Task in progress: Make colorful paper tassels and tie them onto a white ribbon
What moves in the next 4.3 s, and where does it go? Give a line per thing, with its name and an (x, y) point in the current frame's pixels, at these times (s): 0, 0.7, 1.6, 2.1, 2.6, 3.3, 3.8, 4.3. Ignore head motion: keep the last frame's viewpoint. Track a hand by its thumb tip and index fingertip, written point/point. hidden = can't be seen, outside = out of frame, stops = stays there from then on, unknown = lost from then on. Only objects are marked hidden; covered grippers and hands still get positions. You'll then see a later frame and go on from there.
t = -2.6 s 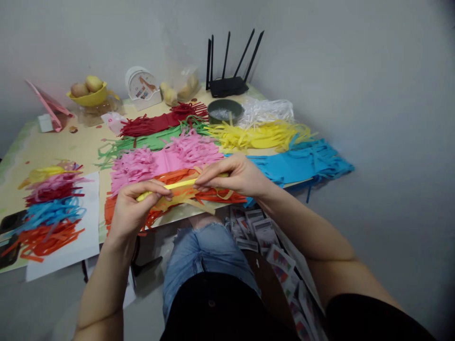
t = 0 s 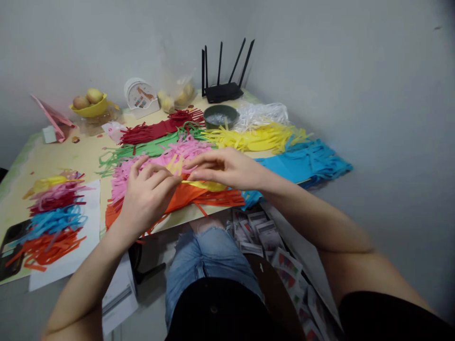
yellow tissue paper tassel: (185, 179) (173, 190) (175, 182) (178, 181) (167, 181) (168, 181) (203, 205) (189, 187)
left hand: (175, 184)/(182, 185) (171, 187)/(168, 187) (168, 187)/(168, 183) (167, 184)/(175, 185) (162, 185)/(166, 181) (150, 180)/(153, 184) (194, 189)/(196, 200) (170, 174)/(172, 175)
right hand: (190, 185)/(180, 179) (186, 180)/(177, 178) (184, 183)/(194, 185) (181, 184)/(182, 181) (165, 195)/(165, 196) (179, 140)/(176, 139) unknown

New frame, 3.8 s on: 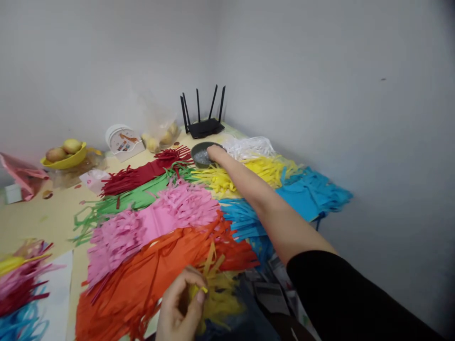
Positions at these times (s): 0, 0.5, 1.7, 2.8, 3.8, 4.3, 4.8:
yellow tissue paper tassel: (215, 296) (190, 265) (159, 308) (161, 318) outside (6, 267) (6, 267)
left hand: (200, 287)/(204, 296) (164, 253)/(166, 252) (155, 275)/(157, 273) (160, 289)/(153, 275) outside (72, 226)/(67, 234) (157, 204)/(156, 200)

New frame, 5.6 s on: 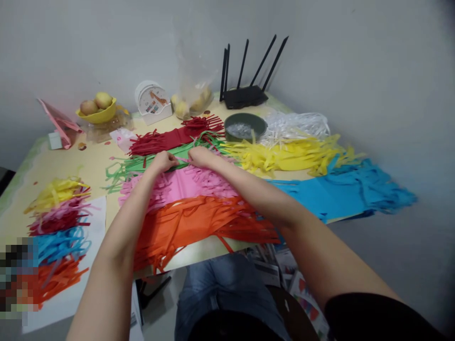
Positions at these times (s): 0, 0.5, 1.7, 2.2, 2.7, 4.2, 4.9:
green tissue paper tassel: (181, 155) (181, 156) (179, 156) (168, 147) (82, 152) (187, 207) (198, 215)
left hand: (178, 164)/(176, 165) (175, 164)/(176, 166) (174, 162)/(175, 162) (156, 143)/(154, 141) (35, 142)/(36, 131) (181, 228)/(177, 216) (164, 241)/(166, 218)
right hand: (193, 160)/(192, 160) (189, 159)/(188, 159) (190, 156)/(187, 152) (168, 168)/(170, 160) (185, 148)/(188, 144) (215, 215)/(206, 206) (246, 236)/(236, 215)

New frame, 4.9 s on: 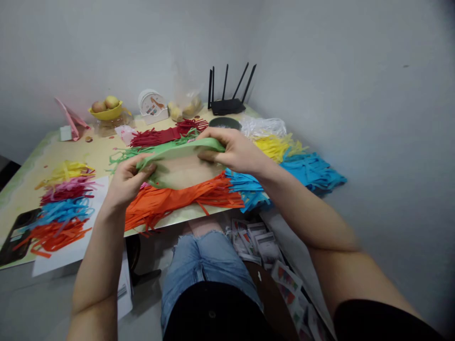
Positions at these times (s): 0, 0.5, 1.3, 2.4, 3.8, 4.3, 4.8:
green tissue paper tassel: (178, 159) (181, 165) (185, 162) (188, 161) (186, 164) (186, 170) (190, 167)
left hand: (156, 167)/(159, 162) (146, 177)/(158, 173) (167, 166)/(158, 168) (170, 170)/(167, 164) (171, 169)/(163, 171) (172, 176)/(170, 179) (180, 176)/(185, 167)
right hand: (199, 158)/(197, 152) (218, 156)/(205, 163) (206, 159)/(208, 159) (205, 158)/(201, 150) (202, 159)/(200, 159) (203, 168)/(199, 170) (204, 167)/(196, 168)

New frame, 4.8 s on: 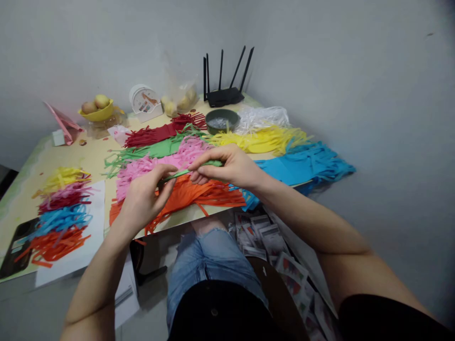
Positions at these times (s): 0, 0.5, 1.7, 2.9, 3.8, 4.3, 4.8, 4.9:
green tissue paper tassel: (182, 172) (182, 172) (187, 178) (184, 211) (165, 205) (176, 192) (175, 201) (175, 202)
left hand: (173, 183)/(177, 173) (172, 176)/(176, 173) (170, 184)/(180, 181) (176, 191)/(185, 199) (153, 178)/(157, 183) (164, 170)/(164, 172) (169, 181)/(171, 182) (170, 182)/(170, 181)
right hand: (197, 173)/(188, 174) (189, 172)/(183, 174) (183, 181)/(177, 184) (210, 116)/(213, 115) unknown

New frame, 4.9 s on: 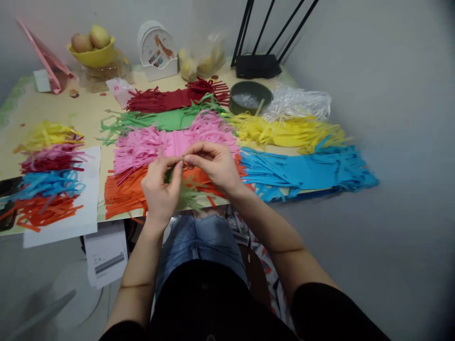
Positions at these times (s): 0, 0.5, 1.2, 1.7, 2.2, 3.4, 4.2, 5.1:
green tissue paper tassel: (186, 190) (186, 192) (192, 190) (191, 197) (192, 195) (181, 200) (41, 128) (41, 128)
left hand: (182, 164)/(181, 164) (183, 170)/(182, 170) (183, 178)/(177, 177) (186, 183)/(182, 183) (180, 183)/(181, 184) (168, 186)/(165, 181) (98, 118)/(91, 120) (176, 127)/(174, 126)
right hand: (183, 160)/(184, 158) (182, 164)/(184, 163) (179, 174)/(183, 173) (182, 181)/(185, 177) (183, 181)/(181, 178) (182, 174)/(182, 175) (184, 122)/(183, 125) (192, 121)/(189, 123)

